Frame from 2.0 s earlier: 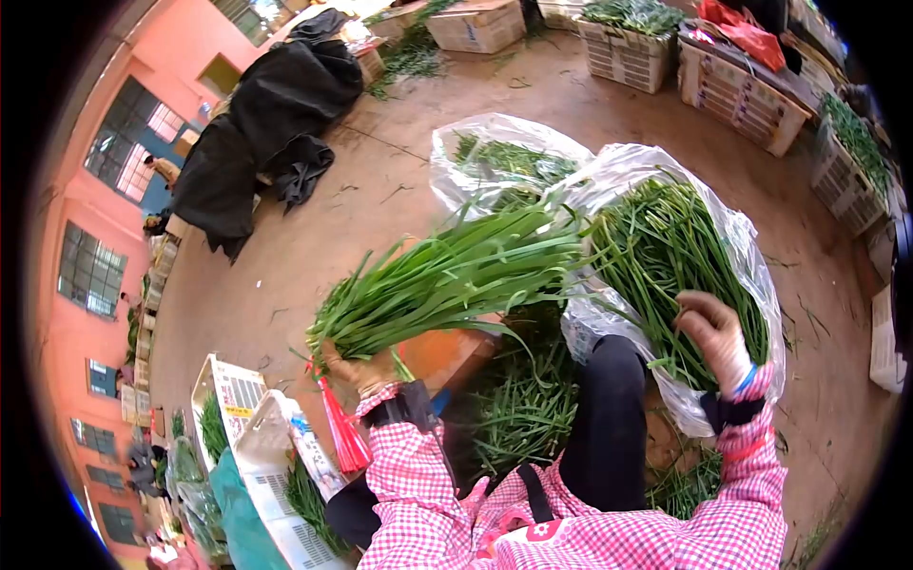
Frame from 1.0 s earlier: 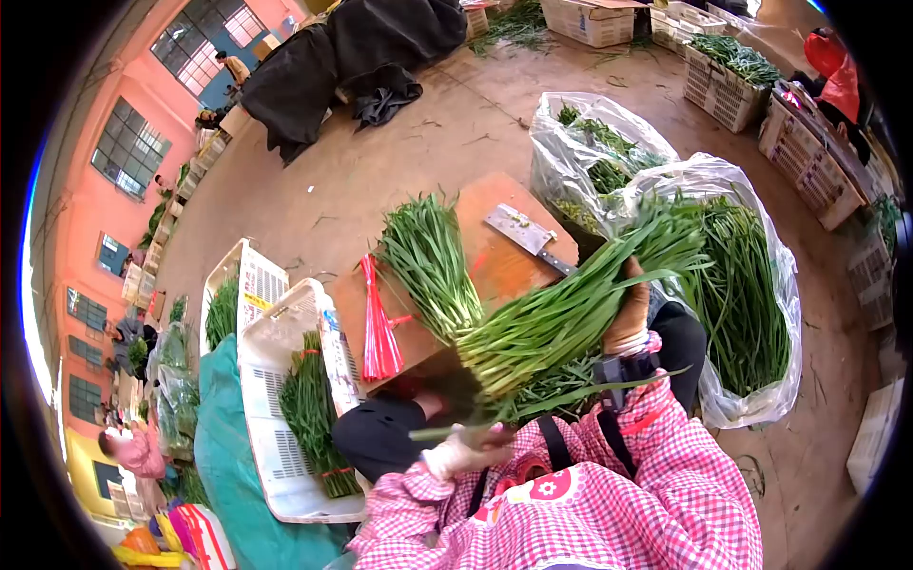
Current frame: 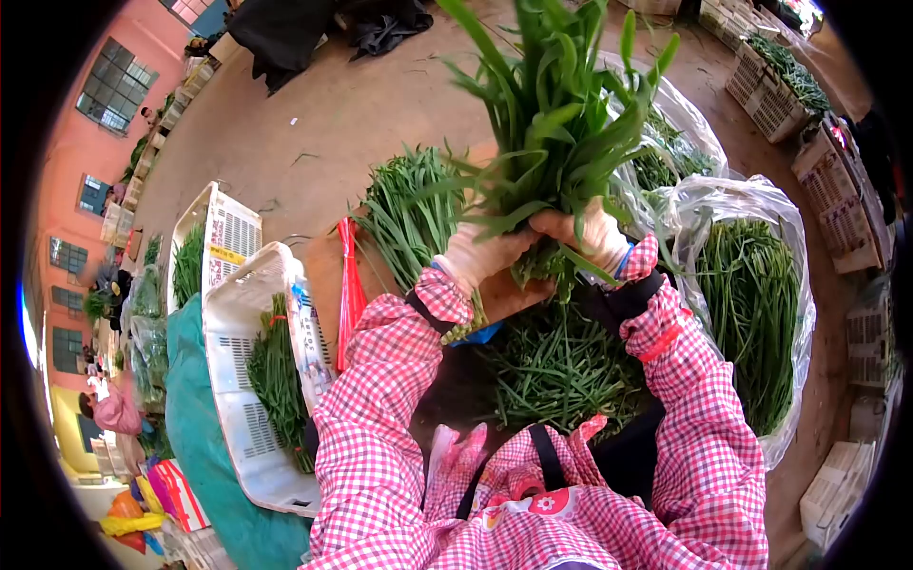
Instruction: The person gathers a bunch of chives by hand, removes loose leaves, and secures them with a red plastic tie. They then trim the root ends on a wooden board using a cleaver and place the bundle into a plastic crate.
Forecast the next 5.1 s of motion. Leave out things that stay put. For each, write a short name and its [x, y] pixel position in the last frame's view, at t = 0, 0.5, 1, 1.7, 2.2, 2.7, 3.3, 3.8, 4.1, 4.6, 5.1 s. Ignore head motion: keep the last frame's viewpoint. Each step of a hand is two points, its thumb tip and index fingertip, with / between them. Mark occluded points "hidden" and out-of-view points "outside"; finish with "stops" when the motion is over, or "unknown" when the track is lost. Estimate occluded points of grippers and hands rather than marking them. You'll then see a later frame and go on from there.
bunch of green chives: [549, 164] [471, 192] [404, 429] [340, 495] [309, 505] [308, 498] [301, 480] [316, 460] [334, 490] [329, 530] [319, 448]
single chive stalk: hidden hidden hidden hidden hidden [419, 495] [493, 166] hidden hidden hidden hidden
left hand: [535, 238]/[539, 202] [529, 275]/[529, 229] [395, 439]/[414, 404] [238, 536]/[250, 519] [212, 544]/[214, 527] [215, 529]/[222, 513] [200, 489]/[220, 475] [226, 461]/[242, 458] [219, 468]/[235, 469] [208, 519]/[221, 511] [203, 459]/[214, 440]
right hand: [530, 222]/[526, 183] [496, 300]/[488, 268] [491, 458]/[460, 400] [511, 432]/[509, 417] [569, 411]/[560, 376] [505, 486]/[498, 475] [519, 267]/[513, 241] [454, 359]/[448, 301] [442, 441]/[372, 418] [428, 457]/[373, 452] [469, 471]/[453, 461]

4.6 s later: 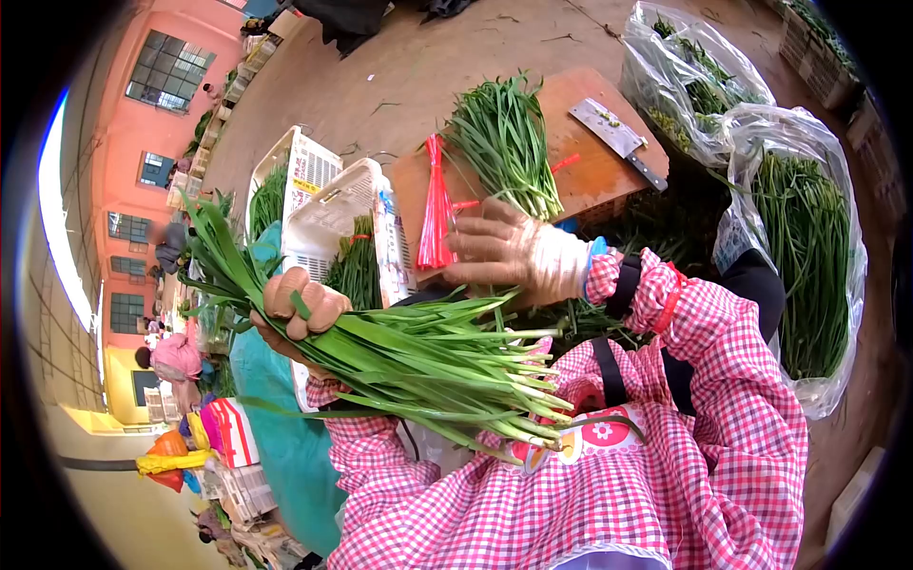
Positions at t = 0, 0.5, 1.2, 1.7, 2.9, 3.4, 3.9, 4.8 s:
bunch of green chives: [385, 353] [391, 300] [390, 288] [399, 291] [409, 272] [426, 270] [422, 261] [416, 257]
left hand: [258, 319]/[275, 320] [270, 298]/[287, 279] [293, 321]/[311, 300] [304, 336]/[323, 319] [308, 327]/[326, 311] [310, 314]/[332, 302] stops
right hand: [501, 300]/[449, 271] [538, 323]/[523, 319] [518, 332]/[514, 271] [594, 290]/[572, 289] [548, 324]/[521, 308] [546, 341]/[526, 338] [549, 332]/[534, 314] [540, 362]/[515, 349]

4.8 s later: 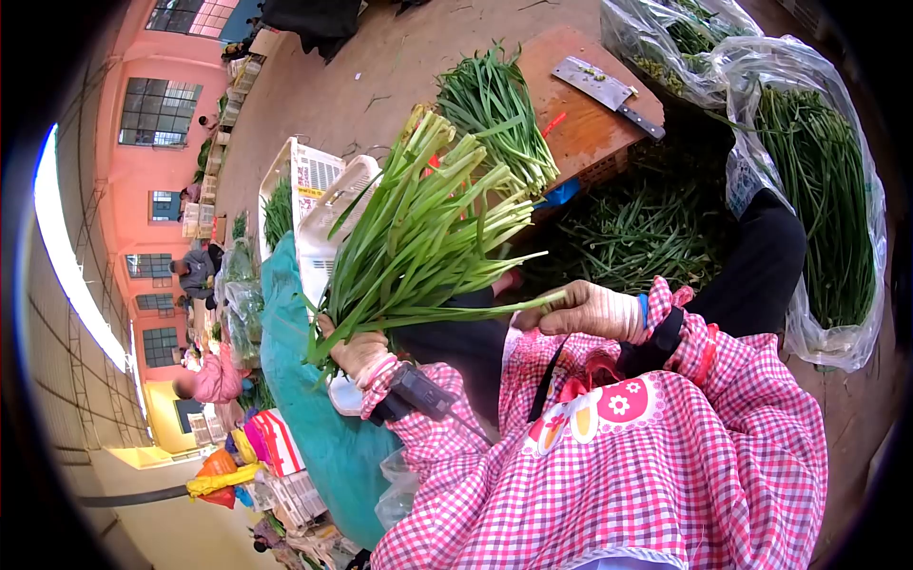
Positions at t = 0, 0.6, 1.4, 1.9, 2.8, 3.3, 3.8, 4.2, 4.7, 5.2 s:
bunch of green chives: [417, 242] [412, 235] [427, 233] [422, 263] [427, 291] [409, 291] [407, 297] [405, 295] [416, 295] [415, 280]
left hand: [315, 315]/[338, 300] [332, 315]/[342, 287] [339, 312]/[352, 292] [328, 319]/[341, 293] [317, 316]/[338, 289] [294, 319]/[317, 295] [291, 318]/[315, 297] [299, 322]/[320, 293] [316, 327]/[329, 306] [326, 333]/[337, 311]
right hand: [545, 332]/[521, 321] [526, 296]/[505, 246] [529, 228]/[508, 189] [494, 254]/[480, 247] [548, 247]/[536, 226] [599, 301]/[584, 248] [562, 314]/[559, 311] [562, 294]/[532, 258] [561, 320]/[556, 308] [500, 300]/[493, 297]

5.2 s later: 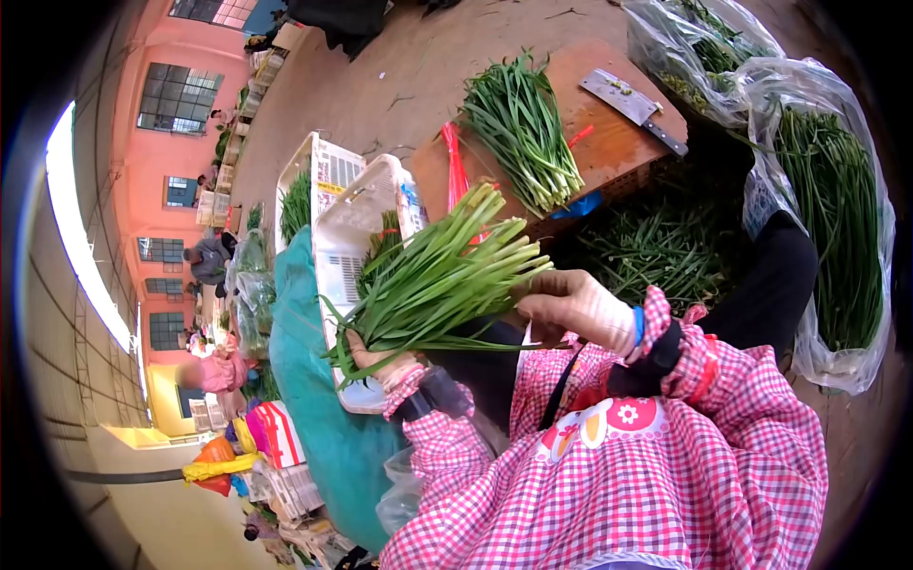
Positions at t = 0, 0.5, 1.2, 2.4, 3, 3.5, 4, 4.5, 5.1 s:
bunch of green chives: [435, 282] [428, 277] [426, 269] [436, 289] [425, 294] [436, 303] [444, 311] [430, 333] [442, 344]
left hand: [343, 330]/[354, 309] [343, 333]/[352, 309] [343, 323]/[355, 291] [348, 322]/[359, 286] [341, 323]/[361, 291] [359, 314]/[408, 288] [355, 324]/[365, 310] [334, 332]/[336, 333] [331, 339]/[335, 339]
right hand: [524, 307]/[516, 303] [643, 338]/[626, 293] [546, 494]/[529, 456] [508, 297]/[498, 290] [684, 287]/[674, 269] [523, 296]/[516, 280] [527, 294]/[508, 285] [684, 279]/[677, 257] [565, 271]/[535, 258]

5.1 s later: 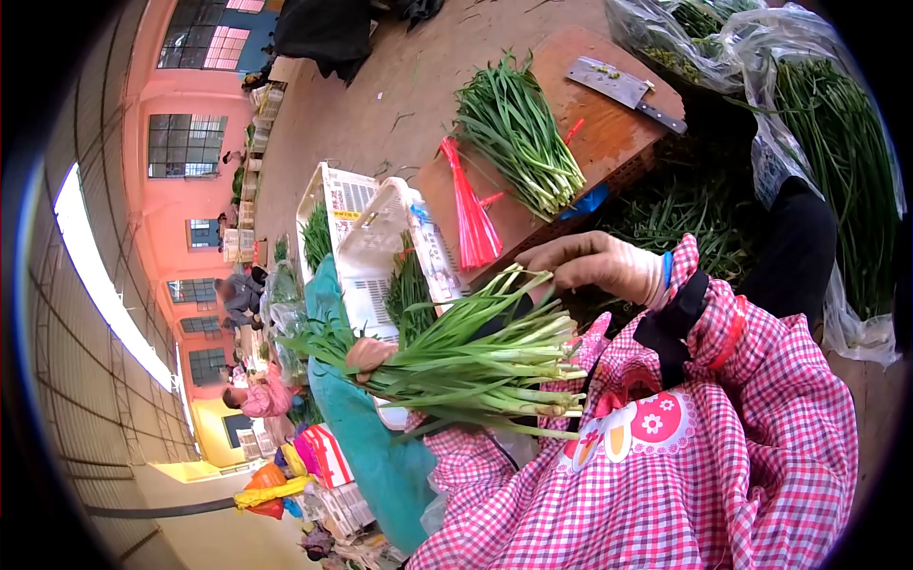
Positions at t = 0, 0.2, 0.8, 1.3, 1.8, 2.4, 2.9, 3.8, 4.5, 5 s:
bunch of green chives: [456, 363] [457, 359] [456, 360] [443, 360] [443, 352] [403, 345] [449, 327] [475, 322] [470, 317] [484, 325]
left hand: [349, 371]/[355, 370] [351, 372]/[357, 370] [346, 362]/[352, 368] [333, 367]/[337, 372] [347, 353]/[361, 343] [335, 333]/[366, 338] [351, 351]/[366, 337] [378, 337]/[388, 322] [385, 351]/[399, 328] [385, 341]/[396, 319]
right hand: [561, 283]/[532, 272] [558, 318]/[525, 297] [546, 318]/[526, 294] [627, 297]/[603, 256] [653, 263]/[635, 256] [536, 316]/[525, 285] [584, 215]/[580, 212] [588, 299]/[561, 273] [672, 283]/[662, 268] [546, 302]/[536, 289]

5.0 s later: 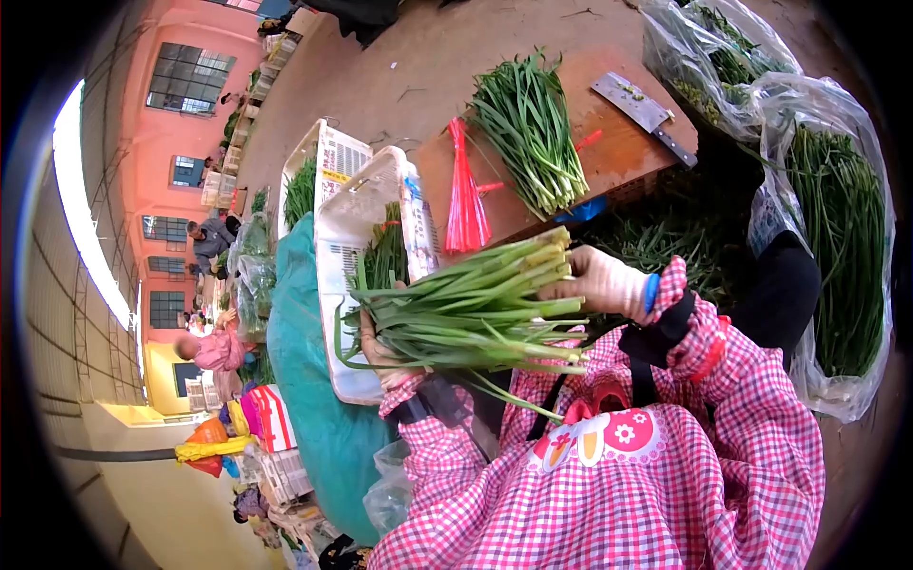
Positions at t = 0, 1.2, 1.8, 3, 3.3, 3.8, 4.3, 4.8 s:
bunch of green chives: [464, 311] [457, 265] [444, 263] [417, 311] [416, 314] [392, 321] [400, 319] [423, 326]
left hand: [360, 309]/[376, 289] [362, 312]/[382, 296] [351, 309]/[362, 284] [321, 321]/[342, 325] [322, 327]/[342, 334] [319, 327]/[339, 341] [322, 333]/[343, 337] [331, 326]/[347, 328]
right hand: [540, 298]/[529, 284] [554, 283]/[539, 283] [683, 327]/[678, 288] [544, 327]/[532, 313] [556, 311]/[551, 298] [555, 312]/[548, 304] [541, 310]/[536, 304] [658, 311]/[647, 299]

